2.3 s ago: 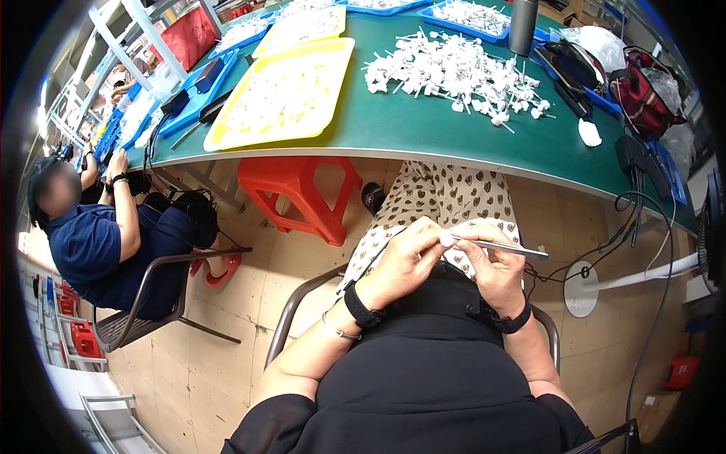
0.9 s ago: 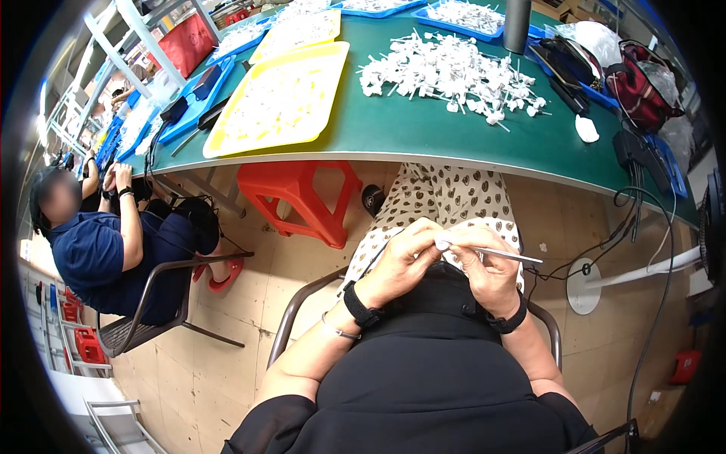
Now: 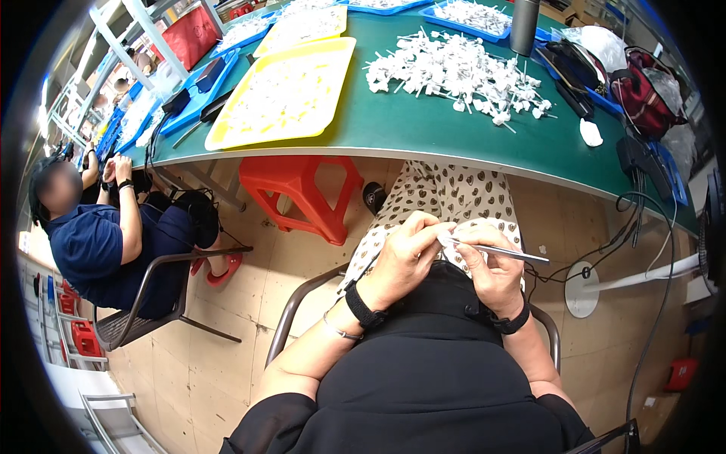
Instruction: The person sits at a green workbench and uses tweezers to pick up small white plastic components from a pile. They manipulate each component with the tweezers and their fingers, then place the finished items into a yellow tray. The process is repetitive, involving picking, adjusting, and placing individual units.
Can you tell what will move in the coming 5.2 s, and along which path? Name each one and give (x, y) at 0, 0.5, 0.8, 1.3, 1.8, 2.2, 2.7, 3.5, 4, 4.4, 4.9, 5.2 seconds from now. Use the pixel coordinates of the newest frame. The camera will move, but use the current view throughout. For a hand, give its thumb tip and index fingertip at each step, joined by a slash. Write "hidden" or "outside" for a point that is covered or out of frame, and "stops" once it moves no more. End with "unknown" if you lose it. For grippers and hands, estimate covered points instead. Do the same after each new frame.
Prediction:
metal tweezers: (501, 251) (500, 260) (502, 255) (506, 234) (505, 233) (502, 241) (506, 242) (504, 247) (502, 263) (496, 269) (504, 252) (503, 253)
left hand: (443, 242)/(453, 223) (445, 242)/(455, 228) (446, 243)/(455, 231) (449, 247)/(458, 240) (454, 247)/(455, 247) (454, 251)/(454, 252) (454, 256)/(460, 257) (452, 259)/(454, 258) (453, 260)/(456, 257) (450, 257)/(455, 256) (450, 243)/(452, 241) (448, 244)/(454, 238)

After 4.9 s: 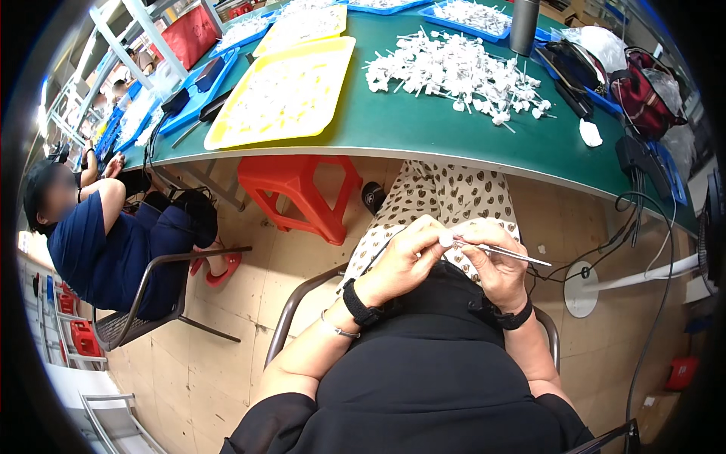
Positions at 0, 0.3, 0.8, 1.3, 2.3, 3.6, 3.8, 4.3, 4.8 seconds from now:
metal tweezers: (504, 252) (503, 253) (502, 250) (482, 288) (499, 258) (501, 247) stops
right hand: (458, 249)/(465, 238) (458, 249)/(463, 239) (459, 247)/(460, 240) (458, 259)/(453, 248) (455, 247)/(459, 236) stops

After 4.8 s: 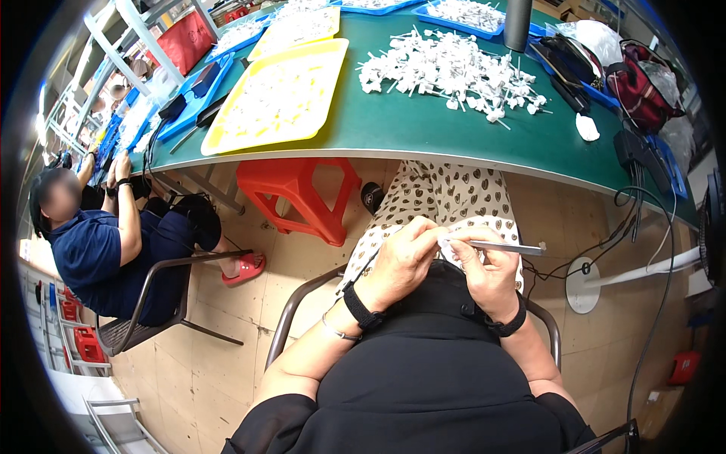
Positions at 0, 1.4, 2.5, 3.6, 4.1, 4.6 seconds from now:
metal tweezers: (497, 246) (492, 257) (508, 235) (502, 254) (499, 259) (505, 247)
left hand: (440, 244)/(451, 233) (443, 246)/(453, 235) (442, 241)/(438, 218) (444, 244)/(448, 226) (444, 245)/(448, 226) (450, 248)/(450, 236)
right hand: (453, 243)/(452, 239) (452, 242)/(450, 235) (470, 234)/(470, 224) (457, 245)/(459, 237) stops

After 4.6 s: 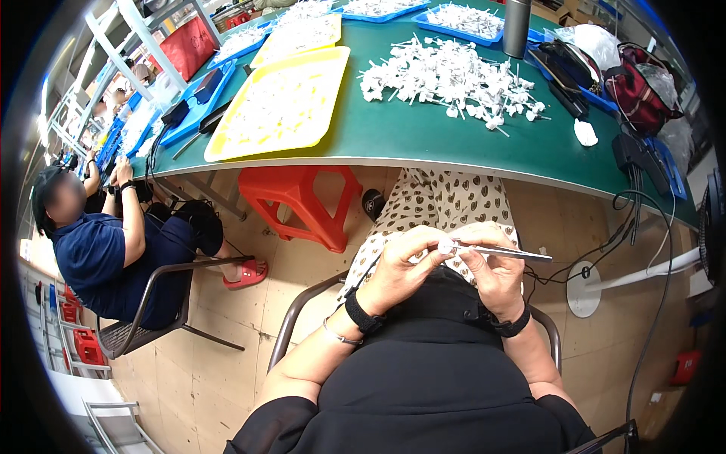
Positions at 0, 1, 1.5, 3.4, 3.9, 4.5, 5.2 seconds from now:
right hand: (456, 252)/(460, 240) (459, 245)/(457, 236) (462, 247)/(462, 234) (471, 244)/(471, 231) (463, 244)/(465, 235) (459, 244)/(461, 238) (469, 238)/(470, 229)

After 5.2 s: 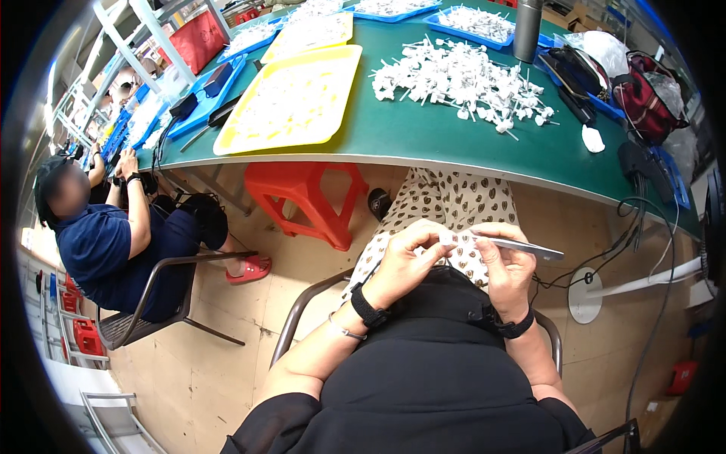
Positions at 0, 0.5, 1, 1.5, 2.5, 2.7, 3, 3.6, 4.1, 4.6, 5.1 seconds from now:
metal tweezers: (515, 245) (549, 230) (562, 239) (567, 224) (558, 220) (554, 220) (560, 218) (543, 224) (529, 225) (524, 223) (520, 228)
small white plastic component: hidden hidden hidden hidden hidden hidden (407, 132) (423, 127) (437, 145) (452, 130) (455, 235)
left hand: (448, 245)/(450, 239) (301, 86)/(282, 73) (399, 378)/(435, 331) (472, 305)/(498, 272) (446, 121)/(446, 91) (444, 113)/(445, 87) (394, 103)/(388, 98) (413, 128)/(417, 122) (422, 141)/(424, 135) (437, 136)/(438, 129) (454, 243)/(459, 234)
right hand: (477, 239)/(478, 230) (520, 227)/(517, 212) (517, 250)/(522, 228) (537, 228)/(534, 215) (525, 222)/(524, 211) (520, 223)/(520, 211) (524, 220)/(523, 209) (503, 230)/(502, 219) (496, 226)/(492, 214) (498, 225)/(492, 208) (490, 228)/(487, 207)

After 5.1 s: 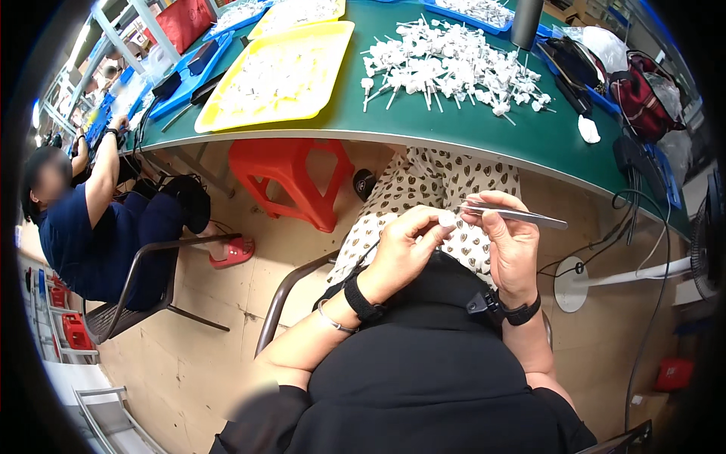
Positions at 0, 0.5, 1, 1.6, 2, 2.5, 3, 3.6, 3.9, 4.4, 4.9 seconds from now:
metal tweezers: (516, 215) (503, 228) stops
right hand: (485, 214)/(482, 191) (461, 224)/(460, 216) (461, 223)/(460, 216) (462, 220)/(460, 215) (463, 220)/(459, 216) (462, 221)/(459, 218) (459, 225)/(456, 224) (463, 220)/(458, 218) (463, 220)/(458, 218) (465, 220)/(459, 216) (460, 223)/(457, 221)

